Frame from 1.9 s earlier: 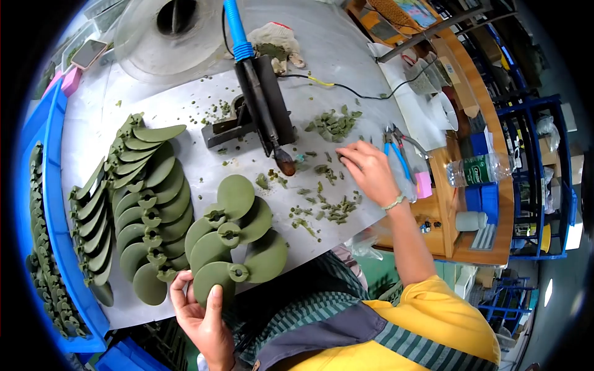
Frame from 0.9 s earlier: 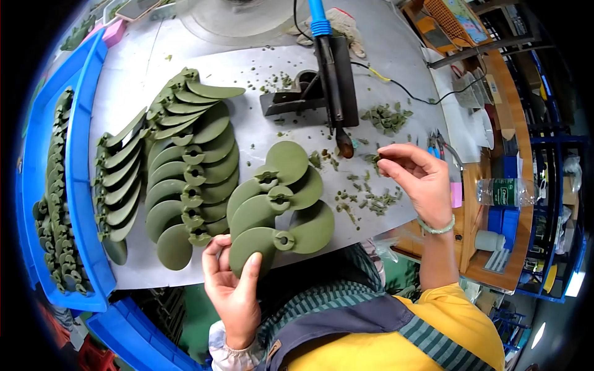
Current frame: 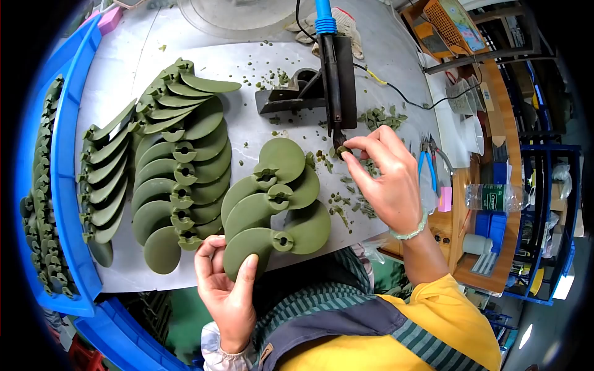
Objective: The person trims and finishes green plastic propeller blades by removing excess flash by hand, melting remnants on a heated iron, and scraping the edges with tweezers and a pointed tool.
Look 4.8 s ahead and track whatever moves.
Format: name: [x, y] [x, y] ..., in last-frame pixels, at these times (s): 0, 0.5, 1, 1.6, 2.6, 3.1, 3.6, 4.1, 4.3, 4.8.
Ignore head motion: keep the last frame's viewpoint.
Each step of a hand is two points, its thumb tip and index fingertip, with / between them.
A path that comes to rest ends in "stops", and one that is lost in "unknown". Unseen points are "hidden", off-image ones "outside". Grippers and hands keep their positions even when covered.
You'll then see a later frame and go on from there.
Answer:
bunch of three green propellers: [278, 201] [278, 201] [278, 201] [274, 204] [280, 270] [293, 299] [222, 281] [178, 230] [184, 228] [184, 228]
small green plastic scrap: [342, 150] [342, 148] [341, 148] [292, 229] hidden hidden hidden hidden hidden hidden
right hand: [351, 158]/[355, 147] [352, 155]/[354, 145] [351, 154]/[354, 144] [307, 235]/[307, 219] [336, 250]/[335, 231] [287, 288]/[284, 279] [254, 258]/[246, 265] [217, 219]/[206, 219] [263, 238]/[245, 231] [414, 171]/[418, 168]

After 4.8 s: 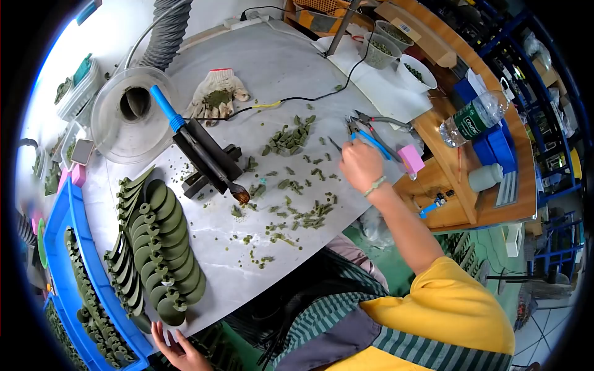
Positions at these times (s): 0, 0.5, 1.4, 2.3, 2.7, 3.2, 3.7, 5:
pointed metal tool: [338, 147] [320, 116] [303, 243] [300, 245] [285, 262] [286, 281] [281, 261] [260, 172]
green two-blade propeller: hidden hidden [180, 303] [180, 303] [180, 303] [180, 303] [186, 298] [248, 244]
small flat green plastic piece: hidden hidden [283, 267] [238, 283] [243, 284] [241, 283] [237, 284] [227, 202]
left hand: [174, 333]/[154, 323] [197, 340]/[185, 329] [286, 283]/[273, 265] [239, 288]/[237, 275] [240, 289]/[238, 275] [240, 290]/[237, 275] [172, 321]/[154, 320] [216, 274]/[210, 262]
right hand: [347, 158]/[349, 153] [324, 126]/[326, 116] [288, 263]/[282, 257] [278, 255]/[258, 260] [263, 274]/[255, 274] [256, 285]/[249, 285] [263, 267]/[261, 263] [240, 183]/[242, 181]

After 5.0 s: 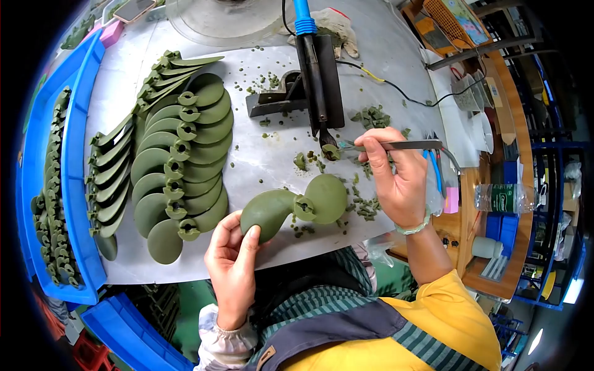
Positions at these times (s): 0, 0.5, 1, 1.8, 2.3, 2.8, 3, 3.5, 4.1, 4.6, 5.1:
pointed metal tool: [394, 146] [394, 146] [393, 144] [388, 194] [383, 199] [405, 221] [403, 254] [400, 265] [364, 278] [343, 279] [371, 285]
green two-blade propeller: [302, 207] [305, 202] [304, 202] [306, 201] [306, 201] [308, 224] [304, 237] [288, 249] [283, 255] [286, 259] [44, 217]
small flat green plastic piece: [330, 152] [331, 150] [330, 150] [314, 193] [313, 194] hidden hidden hidden hidden hidden hidden
left hand: [254, 229]/[247, 209] [258, 223]/[251, 205] [259, 223]/[251, 206] [257, 223]/[251, 205] [257, 223]/[250, 206] [259, 249]/[248, 230] [254, 258]/[243, 240] [243, 273]/[231, 253] [238, 279]/[220, 259] [232, 286]/[214, 268] [49, 261]/[40, 244]
right hand: [367, 143]/[364, 141] [364, 144]/[365, 139] [364, 142]/[364, 139] [348, 191]/[351, 187] [345, 197]/[347, 189] [367, 229]/[367, 222] [377, 256]/[379, 250] [368, 261]/[366, 244] [347, 286]/[349, 275] [344, 292]/[345, 282] [350, 286]/[346, 281]

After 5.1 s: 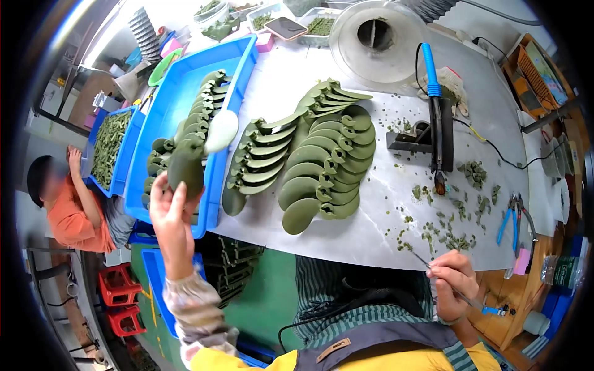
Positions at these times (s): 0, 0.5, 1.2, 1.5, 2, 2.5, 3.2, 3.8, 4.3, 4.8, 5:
pointed metal tool: [445, 281] [444, 282] [496, 226] [490, 220] [453, 255] [467, 265] [461, 263] [492, 208] [480, 191] stops
green two-blade propeller: [200, 150] [283, 75] stops
green two-blade propeller: [326, 210] [326, 210] [326, 210] [326, 210] [326, 210] [326, 210] [326, 210] [346, 229] [404, 226] [412, 221] [412, 222]
small flat green plastic piece: hidden hidden [489, 203] [483, 208] [431, 255] [413, 246] [413, 244] [450, 194] [441, 183] stops
left hand: [182, 183]/[176, 167] [260, 85]/[256, 76] [339, 257]/[342, 251] [389, 264]/[393, 260] [419, 263]/[424, 249] [405, 248]/[409, 238] [351, 245]/[341, 220] [308, 238]/[306, 225] [369, 228]/[365, 211] [377, 223]/[374, 208] unknown
right hand: [431, 280]/[431, 272] [429, 285]/[432, 275] [488, 217]/[493, 209] [481, 215]/[487, 209] [435, 262]/[442, 247] [449, 264]/[449, 254] [448, 256]/[443, 254] [482, 197]/[476, 198] [468, 182]/[463, 184] stops

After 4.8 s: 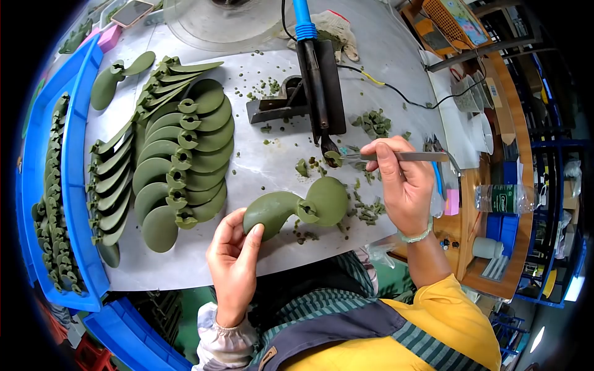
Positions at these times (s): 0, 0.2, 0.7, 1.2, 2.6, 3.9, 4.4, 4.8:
pointed metal tool: [399, 157] [398, 156] [399, 159] [389, 205] [367, 267] [365, 278] [416, 266] [411, 163]
green two-blade propeller: [305, 211] [306, 211] [306, 211] [307, 209] [276, 248] [86, 110] [115, 88] [112, 83]
small flat green plastic piece: [333, 159] [333, 158] [332, 163] [312, 204] hidden hidden hidden hidden
right hand: [378, 148]/[369, 151] [376, 147]/[368, 150] [378, 150]/[370, 154] [359, 197]/[356, 199] [353, 270]/[357, 256] [353, 283]/[356, 275] [394, 233]/[395, 214] [404, 158]/[406, 154]

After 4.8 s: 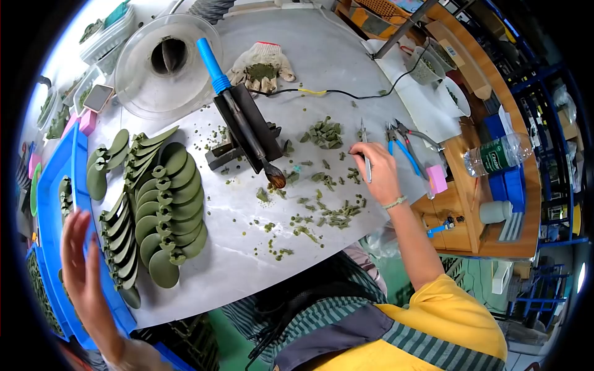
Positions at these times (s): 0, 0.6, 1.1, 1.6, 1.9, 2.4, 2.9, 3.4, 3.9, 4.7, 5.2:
pointed metal tool: [366, 158] [305, 257] [315, 261] [304, 273] [309, 264] [338, 182] [314, 165] [312, 162] [310, 160] [302, 206] [300, 211]
green two-blade propeller: [177, 257] [177, 257] [177, 257] [177, 257] [177, 257] [188, 273] [260, 245] [267, 232] stops
small flat green plastic piece: hidden [278, 277] [254, 268] [254, 268] [250, 271] [277, 196] [265, 185] [265, 185] [263, 184] [248, 227] [248, 227]
left hand: [87, 243]/[75, 211] [273, 287]/[272, 274] [246, 274]/[245, 261] [249, 276]/[246, 264] [178, 284]/[160, 279] [166, 297]/[163, 287] [222, 264]/[212, 248] [230, 252]/[222, 238] unknown
right hand: [357, 156]/[357, 151] [288, 282]/[280, 265] [294, 268]/[287, 262] [282, 276]/[276, 272] [294, 264]/[287, 263] [318, 177]/[314, 182] [291, 163]/[293, 169] [290, 160]/[292, 166] [288, 159]/[291, 164] [277, 207]/[280, 212] [275, 216]/[276, 216]

